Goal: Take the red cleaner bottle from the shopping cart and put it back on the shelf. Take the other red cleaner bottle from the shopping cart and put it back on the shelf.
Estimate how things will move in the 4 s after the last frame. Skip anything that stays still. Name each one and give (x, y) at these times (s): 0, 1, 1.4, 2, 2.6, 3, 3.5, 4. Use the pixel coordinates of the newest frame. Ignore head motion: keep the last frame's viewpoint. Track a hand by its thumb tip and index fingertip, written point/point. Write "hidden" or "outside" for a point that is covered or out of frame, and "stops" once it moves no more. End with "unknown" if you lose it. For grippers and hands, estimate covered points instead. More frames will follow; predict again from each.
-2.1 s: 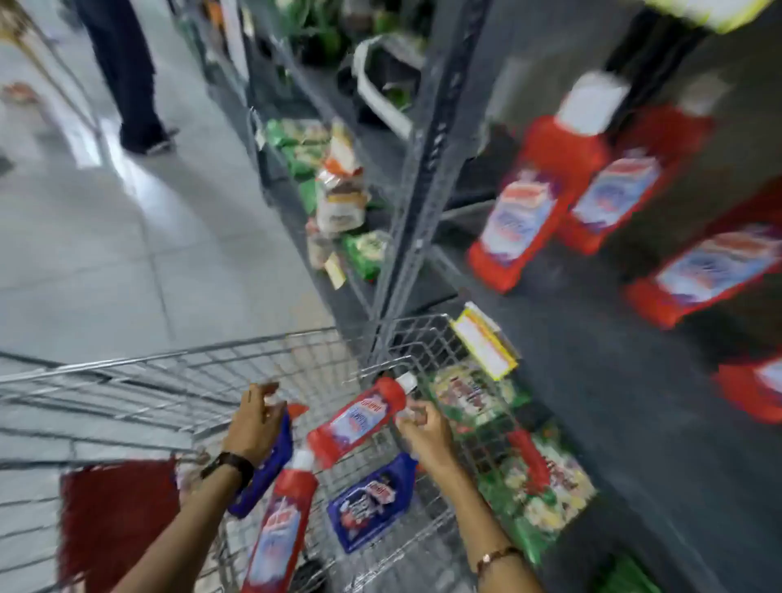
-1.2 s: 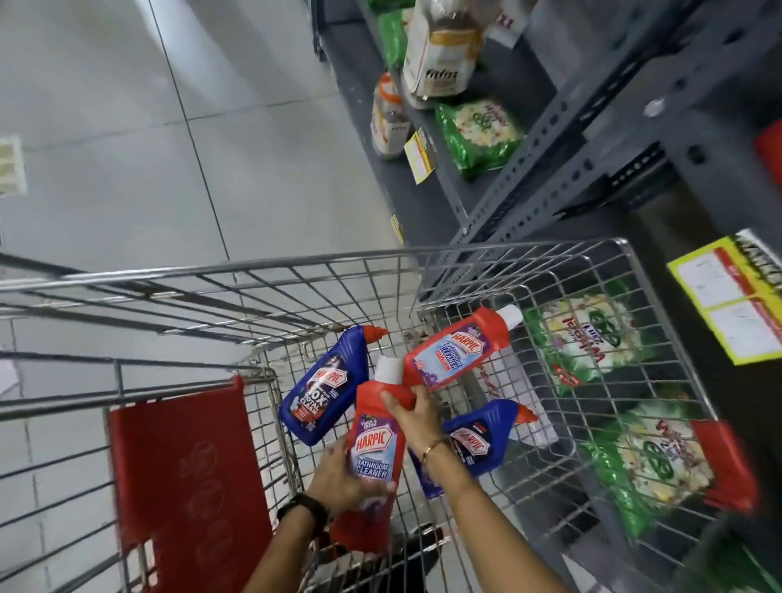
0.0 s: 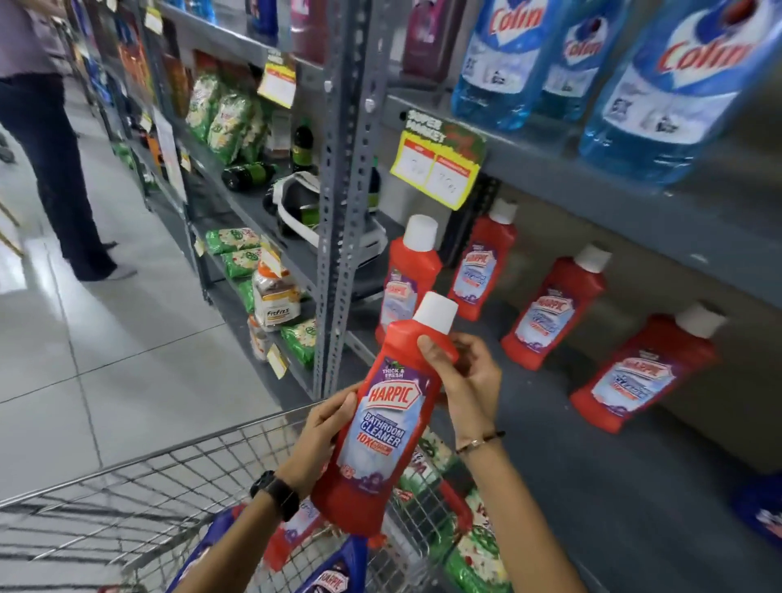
red Harpic cleaner bottle: (385, 422) (515, 349) stops
red Harpic cleaner bottle: (291, 532) (291, 532) (291, 532) (304, 503) (332, 430) (411, 422) (553, 474) (659, 432)
left hand: (357, 404)/(376, 390) (361, 373)/(372, 365) (282, 528)/(271, 507) (290, 540)/(279, 521) (327, 480)/(314, 444) (380, 480)/(356, 413) (490, 519)/(465, 452) (599, 464)/(587, 424)
right hand: (420, 341)/(440, 341) (467, 388)/(497, 374) (346, 473)/(359, 476) (334, 475)/(343, 473) (355, 373)/(372, 360) (436, 332)/(463, 297) (585, 380)/(600, 348) (709, 421)/(746, 395)

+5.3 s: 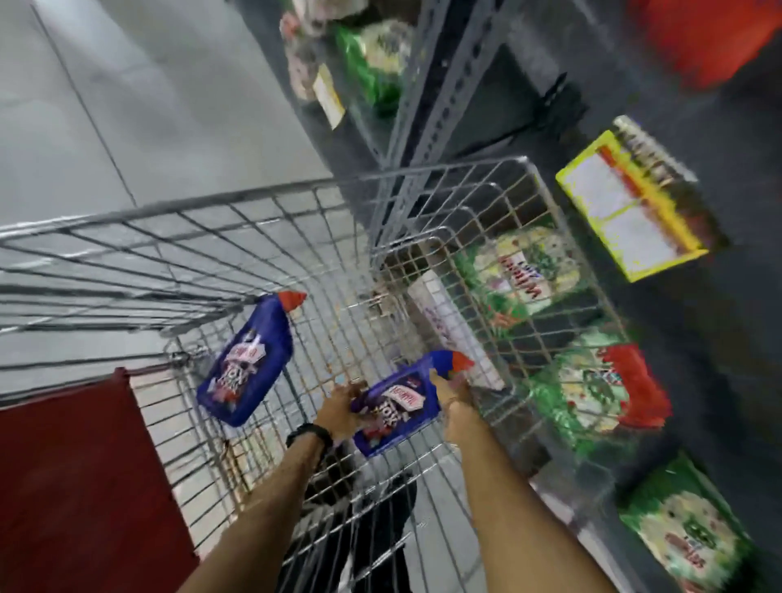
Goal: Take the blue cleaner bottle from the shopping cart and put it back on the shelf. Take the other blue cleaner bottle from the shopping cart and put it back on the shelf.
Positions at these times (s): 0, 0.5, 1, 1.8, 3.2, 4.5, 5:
blue Harpic cleaner bottle: (401, 403) (395, 389) (633, 343) hidden hidden hidden hidden
blue Harpic cleaner bottle: (247, 362) (247, 362) (247, 362) (247, 362) (247, 362) (288, 374) (423, 335)
left hand: (379, 418)/(366, 388) (367, 383)/(365, 378) (467, 313)/(467, 269) unknown
right hand: (427, 375)/(433, 378) (413, 334)/(423, 341) (725, 198)/outside unknown

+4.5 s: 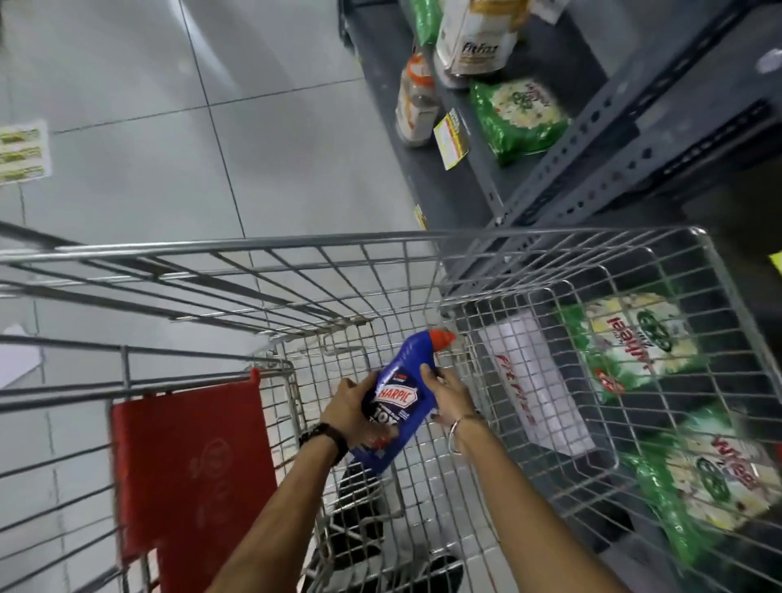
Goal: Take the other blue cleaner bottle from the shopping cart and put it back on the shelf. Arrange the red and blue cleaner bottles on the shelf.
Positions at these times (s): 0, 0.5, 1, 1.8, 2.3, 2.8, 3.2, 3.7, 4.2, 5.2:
blue Harpic cleaner bottle: (397, 401) (748, 426) hidden hidden hidden hidden hidden hidden hidden hidden
left hand: (394, 430)/(376, 367) (699, 493)/(657, 342) unknown
right hand: (416, 366)/(417, 376) (757, 341)/(769, 346) unknown

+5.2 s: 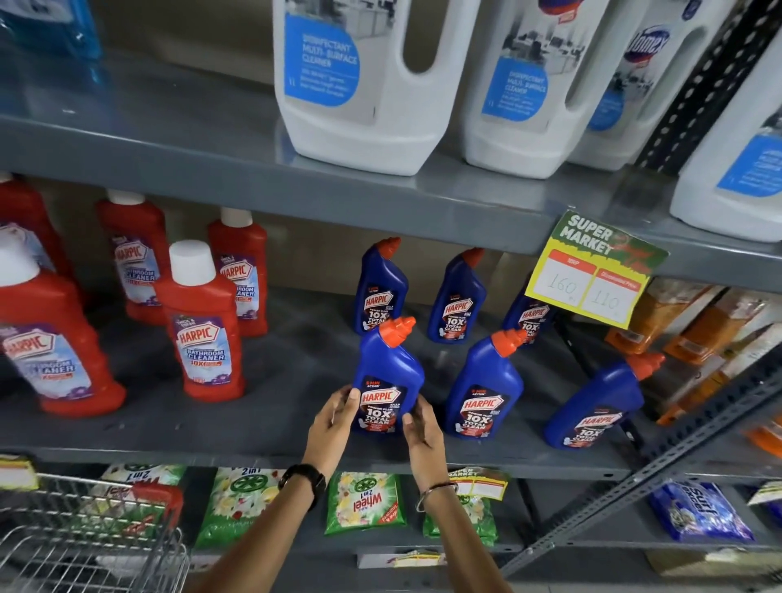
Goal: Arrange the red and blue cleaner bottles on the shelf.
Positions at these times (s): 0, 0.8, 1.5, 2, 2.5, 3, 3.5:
red Harpic cleaner bottle: (203, 330) (216, 330) (202, 353) (202, 352) (196, 354) stops
left hand: (359, 394)/(363, 387) (186, 364)/(188, 353) (171, 388)/(172, 380) (169, 386)/(173, 378) (18, 386)/(6, 371) (27, 381)/(36, 375) (25, 390)/(41, 374)
right hand: (404, 419)/(409, 395) (240, 385)/(257, 353) (229, 403)/(238, 383) (229, 403)/(237, 383) (83, 421)/(112, 392) (92, 406)/(117, 382) (89, 410)/(116, 382)

